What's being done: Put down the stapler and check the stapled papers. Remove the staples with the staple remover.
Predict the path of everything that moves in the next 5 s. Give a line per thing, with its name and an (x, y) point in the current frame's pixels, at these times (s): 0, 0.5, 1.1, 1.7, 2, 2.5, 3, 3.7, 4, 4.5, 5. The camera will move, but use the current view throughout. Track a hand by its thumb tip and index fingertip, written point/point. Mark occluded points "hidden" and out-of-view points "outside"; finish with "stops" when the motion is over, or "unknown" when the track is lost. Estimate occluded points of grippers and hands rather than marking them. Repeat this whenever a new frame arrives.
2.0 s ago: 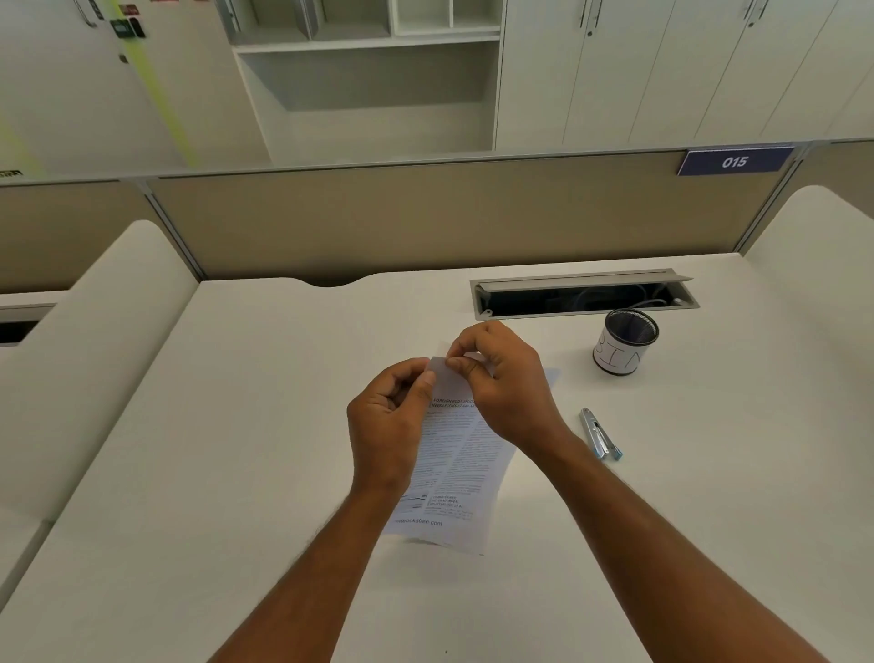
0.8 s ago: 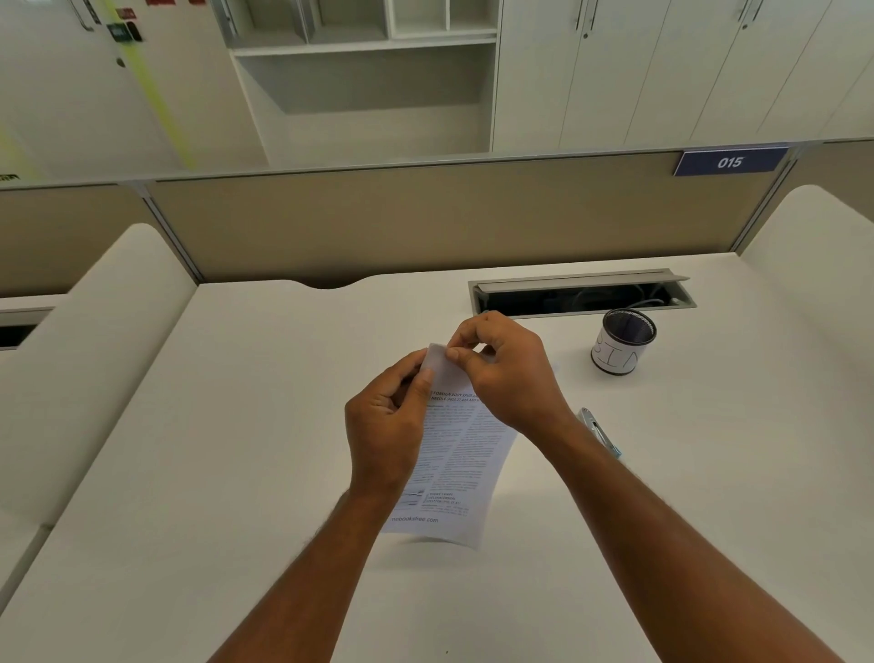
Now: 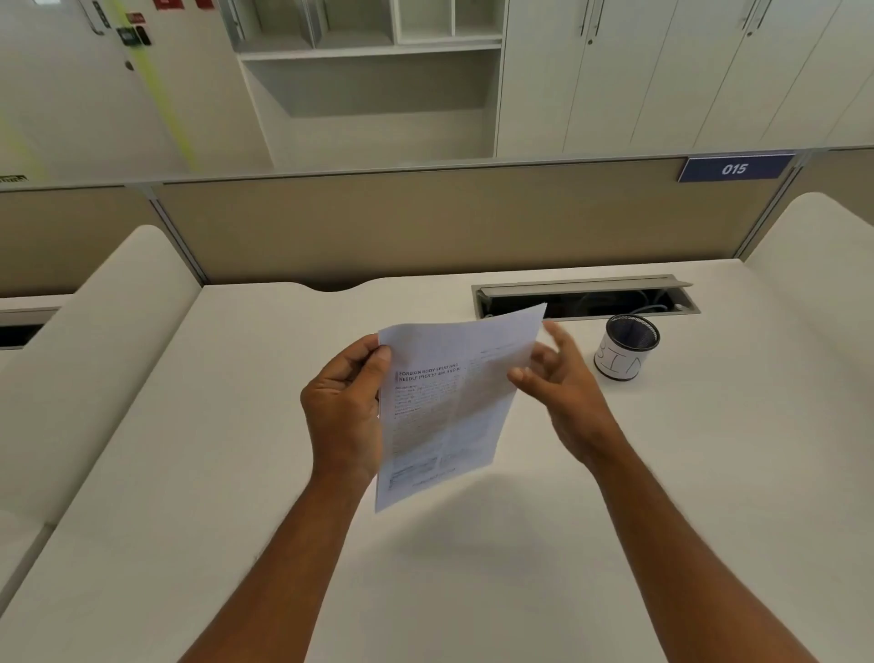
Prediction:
printed paper sheets: (445, 403) (457, 403) (456, 411) (448, 442) (440, 458) (434, 480) (423, 468) (408, 475) (411, 472) (411, 466) (412, 465)
small blue and silver stapler: (603, 439) (603, 439) (603, 439) (603, 439) (603, 439) (593, 426) (569, 437) (520, 418) (515, 420) (520, 420) (530, 413)
left hand: (383, 350)/(382, 336) (373, 352)/(372, 340) (391, 394)/(403, 394) (395, 378)/(373, 345) (397, 379)/(382, 345) (415, 393)/(418, 360) (412, 408)/(429, 399) (407, 414)/(435, 392) (408, 412)/(437, 384) (408, 411)/(440, 383) (411, 407)/(446, 381)
right hand: (509, 372)/(535, 323) (509, 378)/(505, 360) (503, 399)/(498, 382) (502, 418)/(496, 403) (501, 444)/(498, 422) (583, 440)/(604, 434) (572, 431)/(572, 417) (536, 420)/(511, 421) (530, 420)/(500, 422) (513, 437)/(502, 402) (529, 398)/(511, 393)

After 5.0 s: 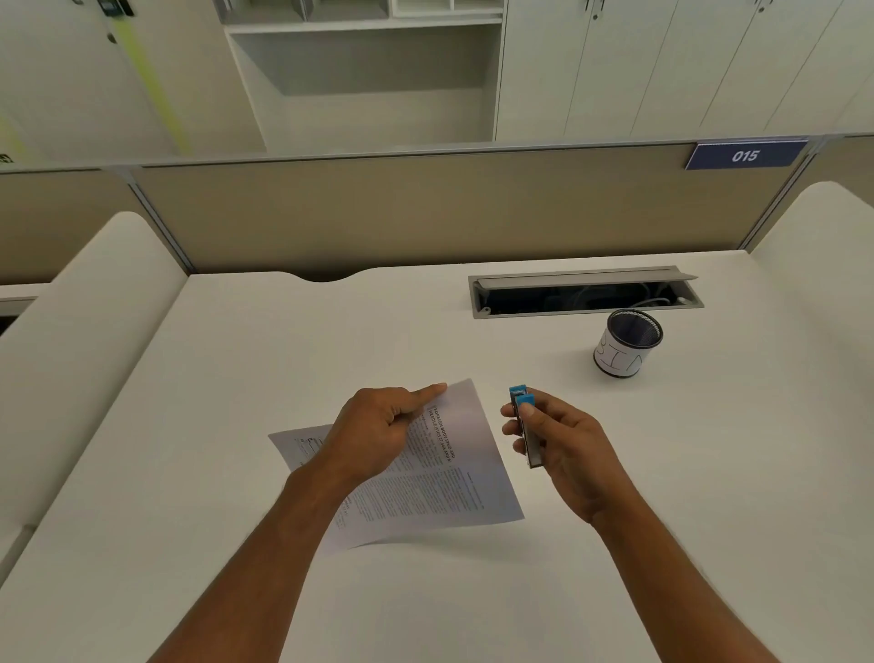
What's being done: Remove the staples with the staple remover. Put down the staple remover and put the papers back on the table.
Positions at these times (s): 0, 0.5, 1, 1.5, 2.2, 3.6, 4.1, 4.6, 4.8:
printed paper sheets: (403, 472) (402, 461) (409, 452) (408, 449) (412, 449) (464, 389) (455, 392) (463, 451) (462, 450)
small blue and silver stapler: (527, 424) (499, 404) (496, 405) (497, 406) (507, 404) hidden (602, 455) stops
left hand: (402, 411)/(439, 384) (420, 405)/(450, 377) (433, 412)/(458, 374) (433, 412)/(458, 378) (428, 403)/(456, 375) (380, 355)/(397, 348) (381, 365)/(376, 348) (409, 491)/(414, 474) (405, 495)/(403, 477)
right hand: (526, 405)/(508, 397) (482, 406)/(479, 394) (481, 409)/(474, 401) (482, 412)/(474, 403) (491, 405)/(481, 397) (523, 433)/(515, 377) (517, 436)/(509, 437) (517, 468)/(519, 482) (526, 476)/(537, 467)

